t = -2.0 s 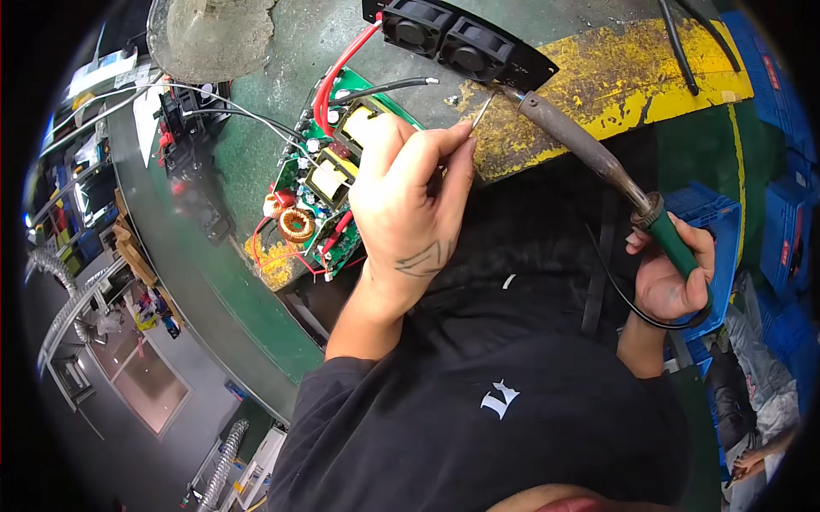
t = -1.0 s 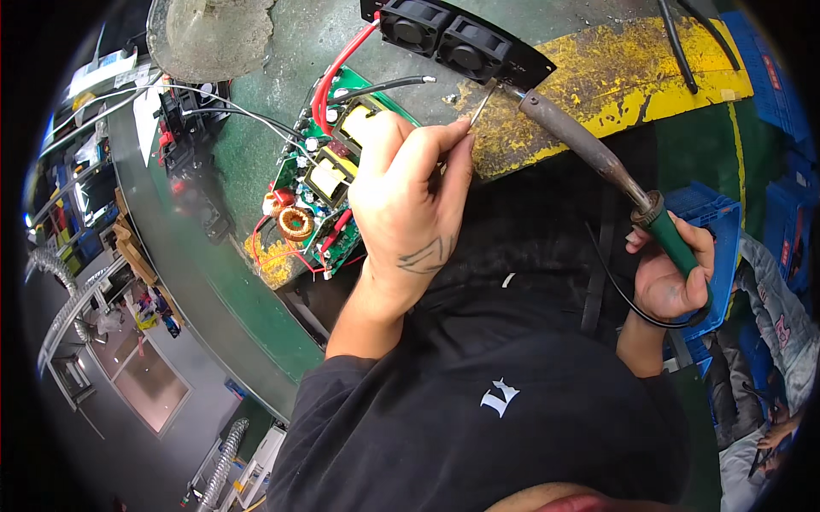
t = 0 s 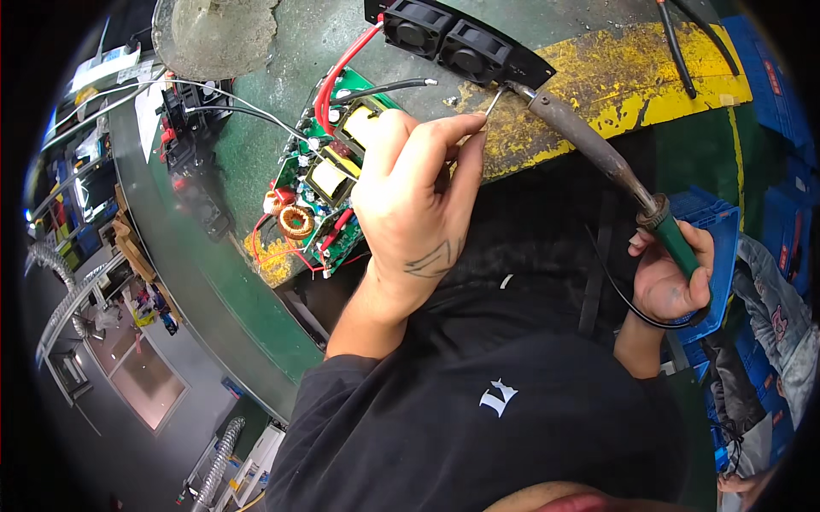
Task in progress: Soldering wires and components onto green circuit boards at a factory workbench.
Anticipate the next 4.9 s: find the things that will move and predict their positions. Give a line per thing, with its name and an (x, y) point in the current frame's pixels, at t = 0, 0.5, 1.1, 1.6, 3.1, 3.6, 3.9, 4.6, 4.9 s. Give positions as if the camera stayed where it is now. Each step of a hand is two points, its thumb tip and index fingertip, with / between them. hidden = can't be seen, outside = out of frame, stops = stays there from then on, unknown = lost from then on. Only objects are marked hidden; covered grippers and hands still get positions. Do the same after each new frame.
green-handled soldering iron: (625, 182) (625, 182) (661, 172) (646, 157) (613, 109) (633, 94) (640, 90) (539, 117) (470, 90)
solder wire: (493, 102) (492, 102) (462, 190) hidden (222, 176) stops
green circuit board: (327, 175) (327, 175) (327, 175) (327, 175) (307, 144) (318, 141) (319, 146) (274, 169) (274, 169)
left hand: (470, 137)/(472, 120) (469, 136)/(471, 120) (425, 186)/(427, 163) (355, 196)/(292, 138) (314, 182)/(268, 154) (325, 182)/(275, 159) (267, 212)/(250, 199) (340, 109)/(335, 86) (358, 106)/(343, 97)
right hand: (707, 283)/(684, 221) (708, 284)/(682, 222) (731, 290)/(713, 230) (637, 242)/(644, 209) (680, 257)/(666, 184) (698, 251)/(687, 173) (703, 242)/(691, 168) (555, 211)/(552, 174) (488, 157)/(482, 135)

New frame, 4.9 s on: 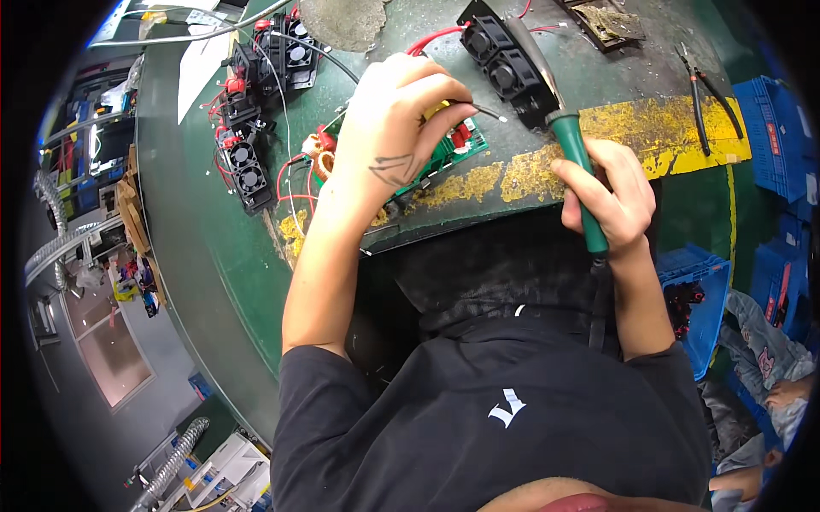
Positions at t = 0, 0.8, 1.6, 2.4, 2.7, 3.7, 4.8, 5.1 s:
green-handled soldering iron: (564, 124) (547, 75) (651, 169) (607, 163) stops
black dual-fan panel: (502, 61) (484, 39) (493, 44) stops
left hand: (469, 111)/(459, 100) (490, 109)/(470, 99) (489, 72)/(481, 68) (485, 74)/(485, 66) (479, 78)/(479, 65) (478, 84)/(479, 67) (487, 79)/(479, 73) (479, 88)/(472, 76)
right hand: (567, 179)/(566, 161) (567, 129)/(549, 107) (693, 265)/(679, 229) (667, 245)/(643, 218) (663, 243)/(643, 224) (668, 229)/(643, 222) (666, 235)/(643, 221) (665, 240)/(642, 221)

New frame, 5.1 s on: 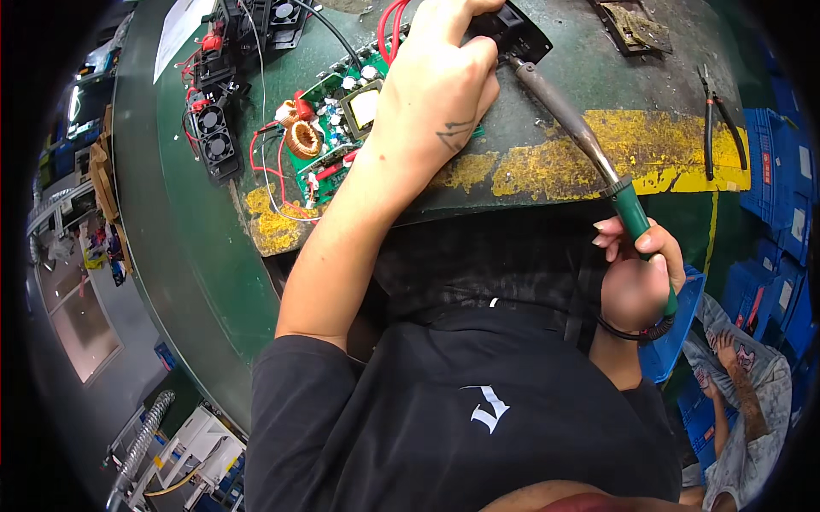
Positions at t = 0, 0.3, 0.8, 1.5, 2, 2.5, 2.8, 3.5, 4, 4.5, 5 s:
green-handled soldering iron: (606, 170) (614, 185) (665, 172) (640, 129) (643, 125) (642, 120) (644, 120) (641, 113) (642, 109) (679, 184) (634, 228)
left hand: (486, 68)/(482, 54) (487, 66)/(483, 53) (489, 52)/(482, 45) (518, 59)/(508, 57) (501, 38)/(498, 39) (486, 61)/(491, 49) (283, 6)/(278, 13) (471, 64)/(460, 49) (520, 79)/(501, 60) (491, 67)/(463, 59) (497, 81)/(473, 75)
right hand: (659, 259)/(639, 236) (664, 279)/(643, 252) (712, 280)/(694, 252) (688, 217)/(666, 184) (692, 218)/(672, 184) (691, 210)/(671, 176) (691, 207)/(669, 176) (692, 201)/(672, 168) (690, 190)/(674, 161) (709, 318)/(699, 281) (665, 333)/(650, 306)

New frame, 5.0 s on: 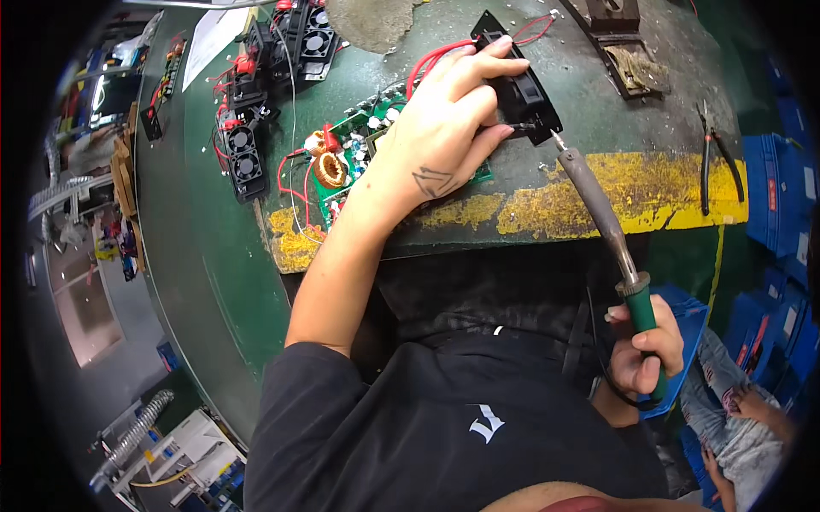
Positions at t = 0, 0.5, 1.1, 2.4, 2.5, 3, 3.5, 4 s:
green-handled soldering iron: (625, 262) (600, 246) (594, 252) (583, 258) (586, 258) (577, 257) (589, 263) (659, 265)
left hand: (503, 127)/(482, 123) (497, 130)/(479, 128) (506, 113)/(484, 111) (515, 125)/(506, 117) (515, 127)/(507, 118) (510, 148)/(506, 138) (512, 121)/(507, 113) (521, 122)/(511, 116)
right hand: (651, 360)/(639, 335) (626, 339)/(616, 316) (614, 351)/(610, 324) (559, 393)/(591, 335) (563, 396)/(594, 335) (557, 389)/(579, 333) (576, 394)/(586, 341) (646, 392)/(643, 357)

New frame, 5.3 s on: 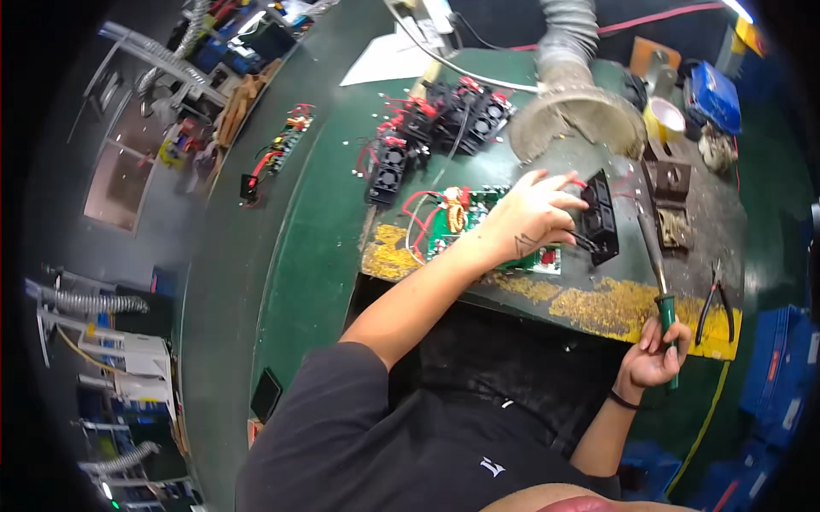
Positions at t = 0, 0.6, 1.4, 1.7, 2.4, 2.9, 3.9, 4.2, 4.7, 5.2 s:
green-handled soldering iron: (661, 282) (671, 279) (676, 271) (680, 274) (675, 284) (674, 287) (681, 302) stops
green circuit board: (477, 224) (435, 216) (214, 297) (219, 277) (219, 277) hidden hidden hidden hidden hidden
black dual-fan panel: (598, 218) (366, 79) (190, 265) (231, 269) hidden hidden hidden hidden hidden hidden
green circuit board: (286, 141) (286, 141) (286, 141) (286, 141) (266, 186) (267, 185) (559, 238) (555, 251) (548, 252) (545, 252)
black dual-fan panel: (249, 188) (249, 188) (249, 188) (249, 188) (224, 186) (212, 185) (613, 188) (630, 186) (627, 170) (640, 179)
left hand: (569, 244)/(565, 229) (324, 114)/(366, 105) (199, 275)/(201, 278) (222, 273)/(210, 274) (226, 209)/(231, 196) (216, 190)/(223, 189) (523, 144)/(514, 175) (597, 181)/(578, 189) (576, 179)/(574, 166) (571, 156)/(574, 161)
right hand: (673, 346)/(665, 339) (683, 331)/(677, 320) (696, 332)/(690, 322) (693, 341)/(689, 328) (689, 349)/(683, 337) (686, 347)/(681, 337) (687, 368)/(681, 355) stops

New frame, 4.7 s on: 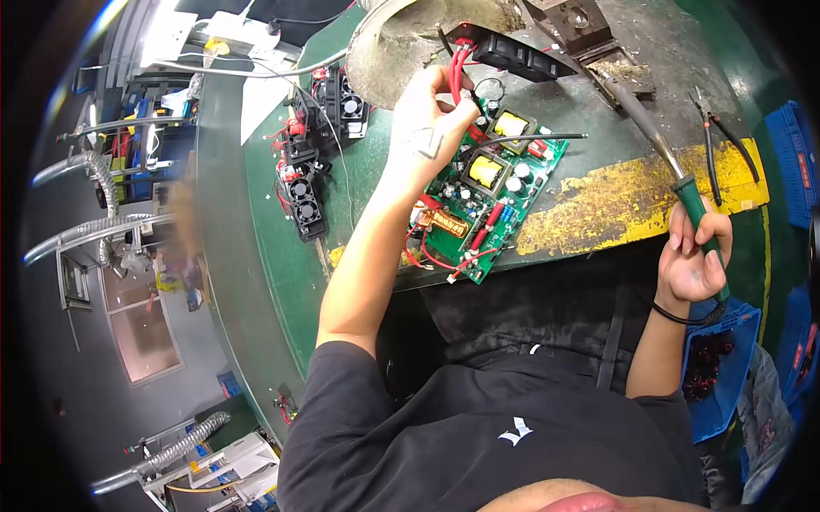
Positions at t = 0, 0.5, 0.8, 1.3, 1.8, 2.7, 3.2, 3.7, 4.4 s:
green-handled soldering iron: (678, 172) (677, 172) (678, 175) (679, 174) (679, 174) (684, 175) (692, 176) (704, 182) (700, 182)
black dual-fan panel: (510, 52) (532, 52) (532, 52) (532, 52) (532, 52) (532, 52) (533, 59) (535, 59) (525, 65)
left hand: (470, 96)/(460, 83) (448, 77)/(457, 77) (455, 84)/(452, 80) (444, 98)/(447, 83) (446, 106)/(438, 101) (477, 98)/(463, 63) (474, 92)/(475, 54) (492, 104)/(481, 95) (498, 96)/(483, 89)
right hand: (715, 251)/(700, 238) (715, 252)/(700, 236) (717, 252)/(701, 236) (717, 251)/(701, 236) (714, 253)/(699, 235) (719, 255)/(705, 241) (730, 255)/(716, 242) (740, 264)/(723, 246) (707, 265)/(708, 240)

